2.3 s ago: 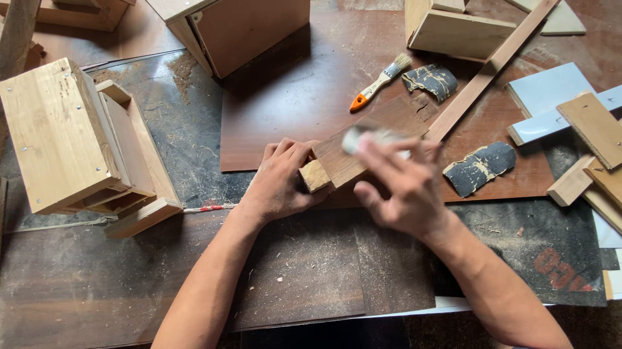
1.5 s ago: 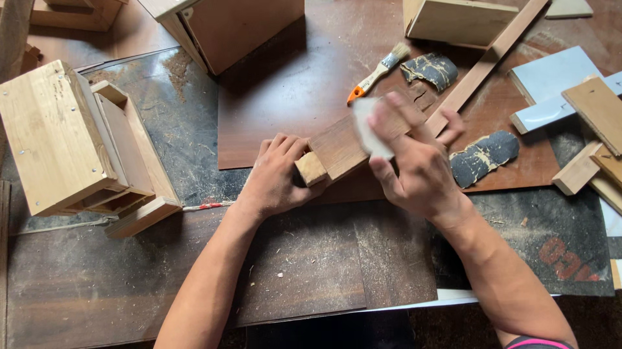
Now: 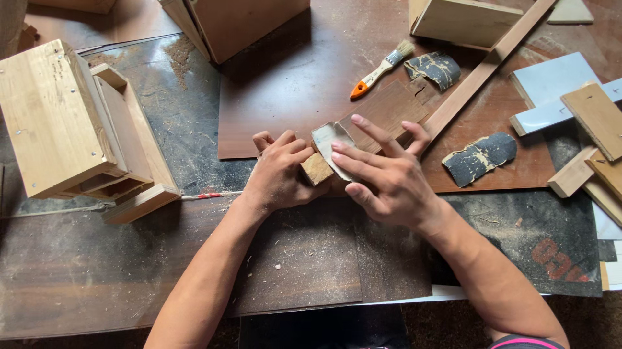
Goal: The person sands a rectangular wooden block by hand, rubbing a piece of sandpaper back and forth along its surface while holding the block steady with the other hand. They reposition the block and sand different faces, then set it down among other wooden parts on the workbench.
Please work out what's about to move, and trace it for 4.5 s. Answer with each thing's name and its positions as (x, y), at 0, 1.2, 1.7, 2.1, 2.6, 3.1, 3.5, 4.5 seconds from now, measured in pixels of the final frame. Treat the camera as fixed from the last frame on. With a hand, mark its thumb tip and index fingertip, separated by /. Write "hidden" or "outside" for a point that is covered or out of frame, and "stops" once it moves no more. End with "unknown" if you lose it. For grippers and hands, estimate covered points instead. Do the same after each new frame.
brown wooden block with end pieces: (367, 126) (376, 126) (363, 112) (366, 114) (372, 118) (390, 124) (395, 127) (364, 114)
maroon sandpaper with pale backing: (334, 148) (330, 139) (337, 137) (342, 137) (350, 135) (360, 129) (359, 133) (351, 137)
left hand: (329, 187)/(318, 160) (332, 188)/(326, 155) (323, 170)/(309, 148) (324, 173)/(309, 149) (333, 179)/(326, 154) (340, 184)/(331, 156) (341, 183)/(332, 158) (324, 180)/(314, 155)
right hand: (348, 186)/(334, 159) (333, 205)/(330, 148) (336, 204)/(335, 148) (340, 202)/(335, 147) (347, 197)/(343, 140) (351, 193)/(353, 131) (352, 204)/(350, 140) (344, 202)/(342, 139)

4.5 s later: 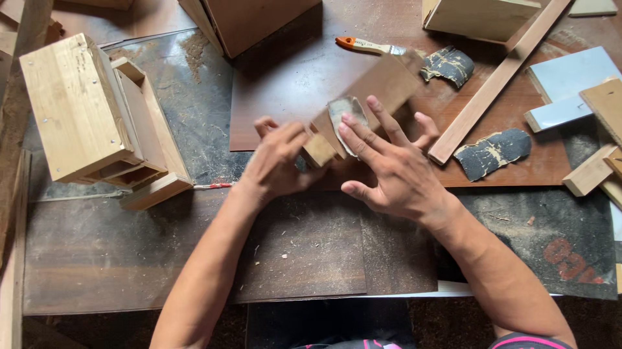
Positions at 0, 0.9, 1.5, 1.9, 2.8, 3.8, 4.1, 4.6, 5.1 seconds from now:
brown wooden block with end pieces: (364, 104) (378, 122) (365, 110) (363, 110) (340, 110) (358, 130) (334, 103) (357, 133) (357, 121)
maroon sandpaper with pale backing: (348, 124) (366, 106) (390, 96) (403, 89) (387, 96) (398, 96) (384, 92) stops
left hand: (324, 169)/(314, 144) (325, 174)/(320, 147) (327, 169)/(318, 147) (327, 170)/(319, 147) (307, 142)/(288, 96) (316, 146)/(305, 116) (304, 136)/(281, 103) (328, 156)/(309, 119) (322, 142)/(305, 110)
right hand: (340, 187)/(340, 127) (357, 165)/(359, 109) (375, 146)/(379, 98) (390, 132)/(393, 90) (374, 145)/(379, 100) (373, 159)/(385, 100) (363, 165)/(377, 100) (360, 167)/(380, 99) (364, 177)/(376, 109)

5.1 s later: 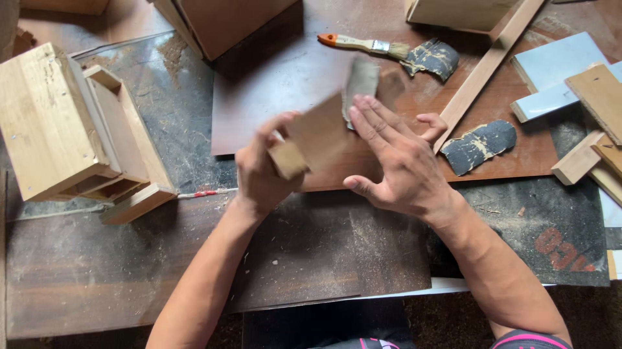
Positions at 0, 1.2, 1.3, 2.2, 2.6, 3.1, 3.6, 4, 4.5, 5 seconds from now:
brown wooden block with end pieces: (335, 121) (348, 130) (349, 133) (361, 142) (346, 118) (347, 132) (347, 132) (332, 119) (328, 126) (330, 115)
maroon sandpaper with pale backing: (362, 91) (355, 96) (362, 95) (384, 98) (365, 109) (361, 111) (357, 107) (345, 115) (337, 112) (332, 111)
left hand: (302, 144)/(280, 112) (313, 160)/(295, 117) (318, 161)/(300, 124) (330, 165)/(310, 129) (322, 153)/(305, 118) (312, 155)/(299, 119) (316, 157)/(297, 119) (309, 148)/(288, 112) (303, 150)/(280, 116) (304, 147)/(280, 110)
right hand: (344, 179)/(354, 107) (332, 185)/(344, 111) (338, 189)/(347, 113) (338, 187)/(360, 100) (337, 197)/(355, 106) (332, 198)/(348, 110) (329, 195)/(344, 107) (326, 201)/(335, 122) (322, 199)/(331, 120) (318, 204)/(324, 129)

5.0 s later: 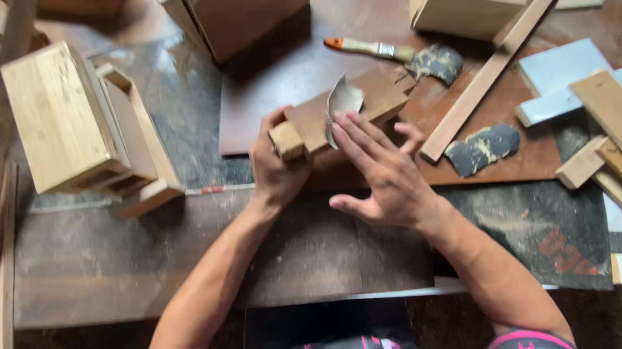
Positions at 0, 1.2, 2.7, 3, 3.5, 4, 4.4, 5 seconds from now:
brown wooden block with end pieces: (340, 113) (361, 125) (378, 113) (376, 112) (375, 112) (366, 117) (361, 103) (360, 101)
maroon sandpaper with pale backing: (343, 110) (338, 142) (412, 84) (413, 86) (381, 109) (389, 90) (388, 92) (347, 107)
left hand: (313, 145)/(292, 107) (329, 174)/(305, 122) (356, 179)/(336, 121) (357, 175)/(334, 115) (355, 178)/(335, 116) (352, 173)/(331, 112) (346, 156)/(317, 127) (342, 169)/(326, 106)
right hand: (326, 201)/(334, 127) (340, 198)/(325, 168) (367, 142)/(388, 95) (371, 152)/(377, 103) (372, 158)/(357, 123) (361, 162)/(349, 119) (360, 155)/(371, 98) (358, 157)/(345, 104)

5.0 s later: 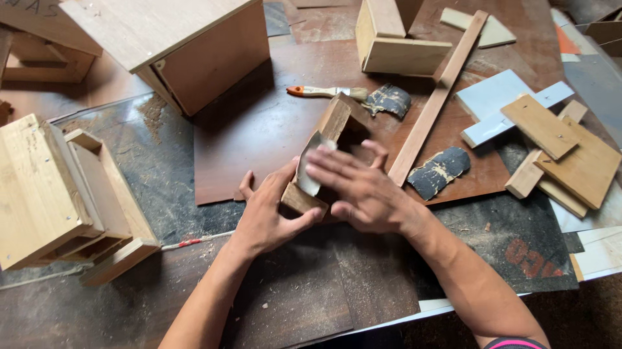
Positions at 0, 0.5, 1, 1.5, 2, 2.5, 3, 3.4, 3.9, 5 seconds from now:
maroon sandpaper with pale backing: (315, 162) (324, 150) (344, 126) (344, 125) (324, 159) (321, 157) (323, 157) (308, 183) (326, 148) (335, 130)
left hand: (318, 217)/(296, 161) (298, 195)/(305, 171) (297, 189)/(307, 163) (296, 188)/(307, 168) stops
right hand: (331, 207)/(313, 159) (331, 197)/(319, 148) (340, 181)/(327, 149) (333, 179)/(326, 144) (335, 194)/(322, 162) (324, 191)/(314, 171) (323, 187)/(322, 158) (326, 199)/(313, 178) (330, 176)/(321, 163) (334, 164)/(324, 155)

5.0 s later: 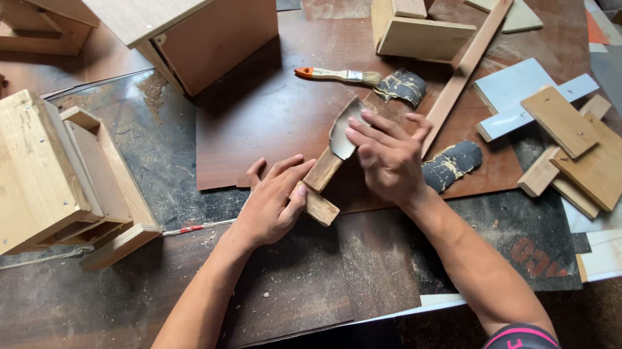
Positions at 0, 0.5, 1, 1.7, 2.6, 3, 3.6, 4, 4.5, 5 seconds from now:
brown wooden block with end pieces: (338, 155) (347, 153) (338, 158) (340, 157) (347, 157) (351, 163) (340, 156) stops
maroon sandpaper with pale backing: (347, 128) (321, 176) (346, 135) (353, 128) (321, 172) (344, 154) (401, 125) (383, 143) (352, 152) (363, 144)
left hand: (301, 189)/(310, 164) (304, 190)/(313, 167) (304, 191)/(311, 166) (304, 193)/(312, 170) (308, 195)/(312, 172) (338, 248)/(335, 190) (326, 219)/(305, 184) (319, 210)/(308, 184) (319, 211)/(307, 185) (326, 211)/(307, 182)
right hand: (345, 165)/(334, 153) (340, 188)/(327, 171) (352, 160)/(342, 152) (349, 160)/(341, 144) (332, 204)/(327, 168) (354, 173)/(348, 157) (415, 131)/(410, 121) (401, 140)/(393, 136) (349, 178)/(352, 157) (336, 190)/(335, 145)

